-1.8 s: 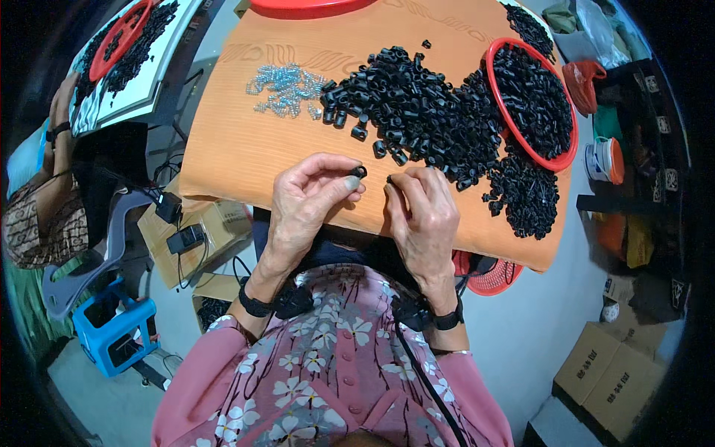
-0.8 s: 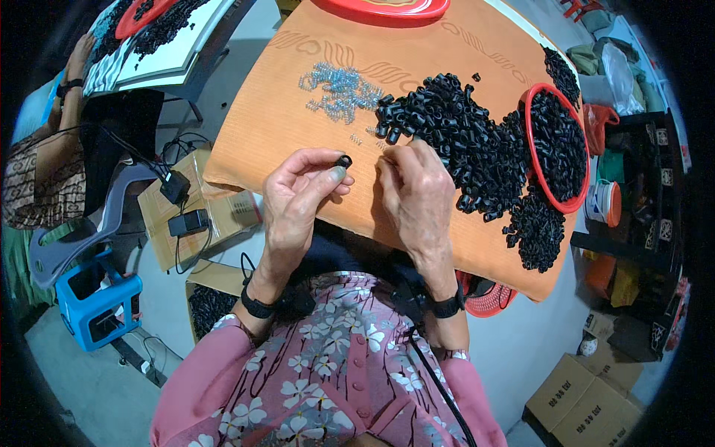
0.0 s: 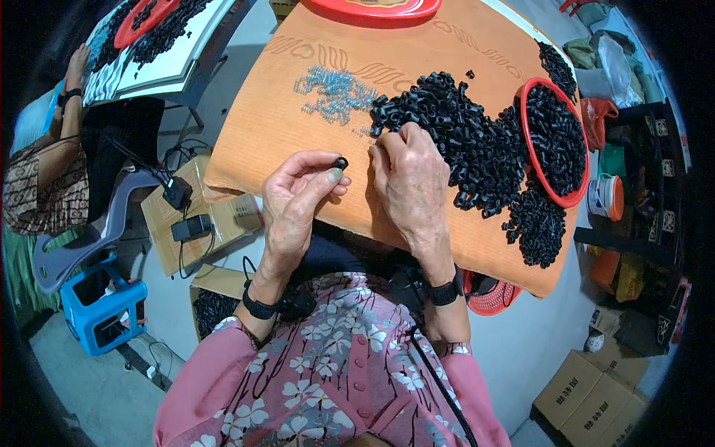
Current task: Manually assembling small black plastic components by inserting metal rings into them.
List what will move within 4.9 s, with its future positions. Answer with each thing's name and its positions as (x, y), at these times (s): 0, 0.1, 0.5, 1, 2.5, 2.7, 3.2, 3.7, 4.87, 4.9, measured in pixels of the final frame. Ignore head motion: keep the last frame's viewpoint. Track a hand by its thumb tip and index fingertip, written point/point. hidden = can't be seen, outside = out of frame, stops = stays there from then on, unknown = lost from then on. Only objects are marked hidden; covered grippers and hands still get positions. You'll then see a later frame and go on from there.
black plastic barrel: (340, 163) (340, 163) (366, 181) (400, 203) (404, 217) (401, 214) (386, 193) (394, 198) (420, 203) (421, 203)
small metal spring: (377, 166) (377, 169) (378, 181) (407, 200) (408, 216) (404, 213) (388, 193) (396, 198) hidden hidden
left hand: (331, 173)/(334, 157) (331, 174)/(334, 157) (355, 189)/(359, 173) (392, 207)/(393, 194) (396, 222)/(399, 209) (396, 219)/(398, 204) (375, 199)/(381, 183) (383, 203)/(388, 187) (412, 211)/(417, 196) (411, 210)/(416, 195)
right hand: (380, 152)/(390, 147) (381, 151)/(389, 147) (393, 191)/(395, 182) (420, 211)/(421, 200) (410, 229)/(419, 221) (410, 230)/(417, 220) (420, 203)/(425, 197) (418, 212)/(423, 206) (433, 210)/(440, 202) (433, 209)/(440, 201)

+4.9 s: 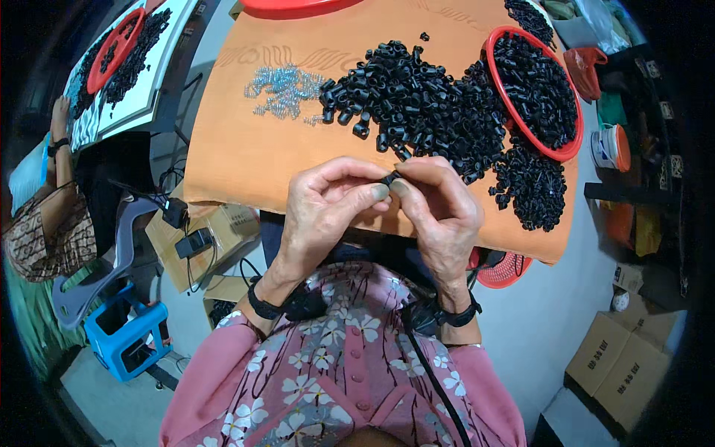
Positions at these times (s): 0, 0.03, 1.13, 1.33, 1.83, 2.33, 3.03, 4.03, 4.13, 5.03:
black plastic barrel: (361, 131) (361, 131) (361, 131) (361, 131) (361, 131) (361, 131) (362, 133) (380, 177) stops
small metal spring: (309, 121) (309, 121) (309, 121) (309, 121) (309, 121) (319, 130) (331, 144) (370, 173) (373, 173) (375, 181)
left hand: (378, 191)/(382, 174) (377, 190)/(381, 174) (378, 175)/(381, 174) (376, 179)/(379, 177) (333, 167)/(337, 160) (323, 132)/(318, 123) (328, 149)/(327, 144) (362, 171)/(365, 163) (365, 173)/(368, 165) (360, 181)/(366, 171)
right hand: (399, 186)/(405, 177) (399, 185)/(405, 176) (382, 191)/(395, 164) (383, 194)/(399, 171) (554, 119)/(575, 109) (384, 170)/(386, 158) (371, 148)/(373, 136) (393, 187)/(390, 171) (388, 186)/(384, 167) (386, 187)/(388, 181)

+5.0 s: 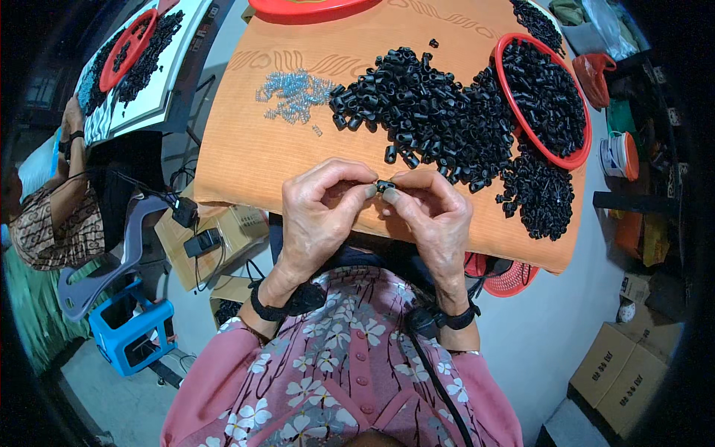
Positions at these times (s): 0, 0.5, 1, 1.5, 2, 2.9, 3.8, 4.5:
black plastic barrel: (384, 187) (389, 181) (385, 186) (366, 175) (364, 173) (356, 174) (385, 180) (379, 183)
small metal spring: (380, 187) (388, 180) (382, 185) (366, 173) (364, 170) (356, 174) hidden hidden
small black plastic plunger: hidden hidden hidden hidden hidden (401, 167) (396, 172) (387, 175)
left hand: (365, 186)/(372, 177) (368, 193)/(379, 172) (375, 201)/(383, 174) (364, 187)/(364, 167) (360, 183)/(365, 165) (349, 183)/(352, 157) (375, 188)/(377, 172) (371, 189)/(376, 178)
right hand: (391, 193)/(394, 187) (394, 191)/(397, 183) (395, 196)/(395, 180) (414, 173)/(417, 161) (411, 172)/(412, 157) (405, 171)/(406, 163) (404, 182)/(406, 169) (395, 183)/(395, 179)

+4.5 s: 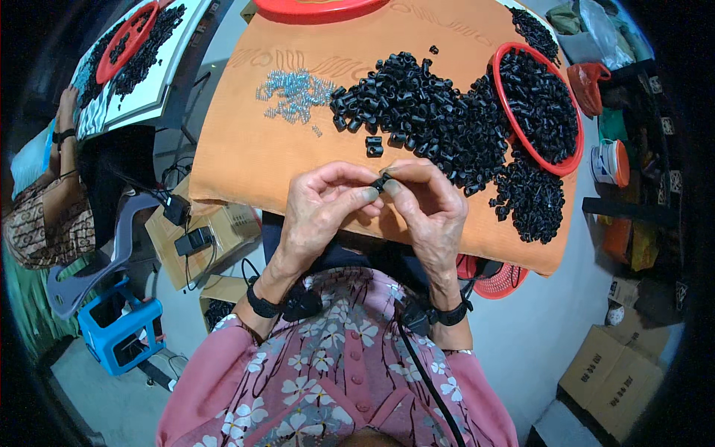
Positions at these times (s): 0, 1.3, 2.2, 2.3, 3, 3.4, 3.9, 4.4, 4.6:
small black plastic plunger: (385, 177) (371, 178) (381, 181) (380, 181) (382, 179) (390, 182) (394, 184) (389, 184) (387, 183)
right hand: (393, 185)/(393, 181) (366, 198)/(378, 173) (378, 199)/(389, 176) (378, 199)/(389, 176) (383, 197)/(392, 174) (398, 189)/(401, 181) stops

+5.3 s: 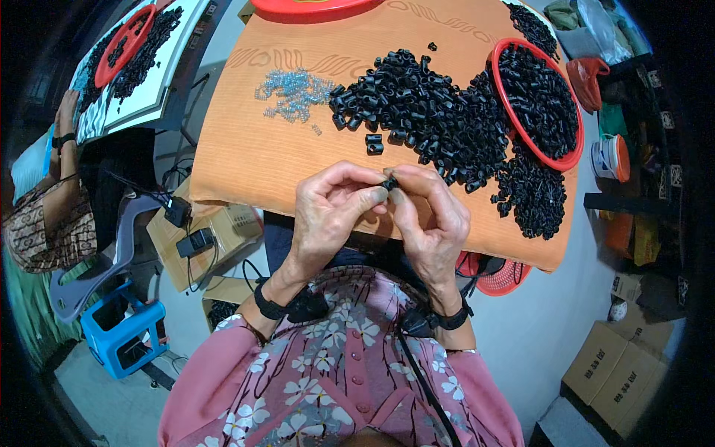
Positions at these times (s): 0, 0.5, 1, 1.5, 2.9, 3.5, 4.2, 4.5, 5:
black plastic barrel: (387, 186) (389, 183) (389, 186) (385, 201) (391, 189) (394, 190) (413, 201) (520, 149) hidden
small black plastic plunger: (392, 181) (394, 179) (392, 182) (391, 188) (395, 183) (396, 185) (418, 196) (525, 147) hidden
left hand: (377, 192)/(380, 179) (381, 188)/(382, 180) (382, 191)/(383, 182) (375, 185)/(396, 186) (382, 197)/(389, 187) (381, 194)/(390, 189) (369, 176)/(370, 168) (365, 167)/(362, 155) (394, 185)/(397, 171)
right hand: (395, 194)/(401, 180) (385, 197)/(403, 173) (385, 199)/(401, 175) (380, 206)/(398, 179) (392, 197)/(405, 171) (391, 201)/(405, 181) (410, 209)/(427, 190) (510, 159)/(531, 143) (474, 187)/(477, 181)

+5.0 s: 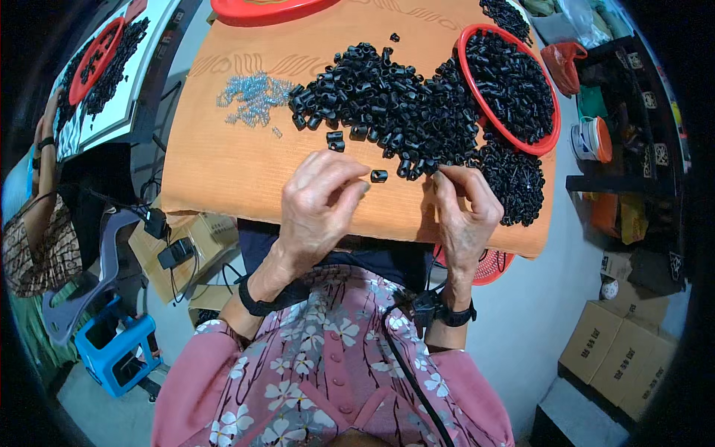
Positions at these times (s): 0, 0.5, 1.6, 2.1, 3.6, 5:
black plastic barrel: (379, 175) (368, 176) (241, 173) (266, 174) (321, 181) (339, 181)
small metal spring: (277, 132) (277, 132) hidden hidden (321, 181) (341, 181)
left hand: (359, 182)/(360, 167) (363, 182)/(368, 167) (239, 180)/(239, 165) (261, 183)/(263, 167) (314, 191)/(318, 174) (328, 188)/(333, 172)
right hand: (443, 177)/(446, 172) (408, 181)/(414, 173) (293, 155)/(289, 138) (311, 185)/(310, 171) (371, 182)/(374, 171) (414, 193)/(416, 187)

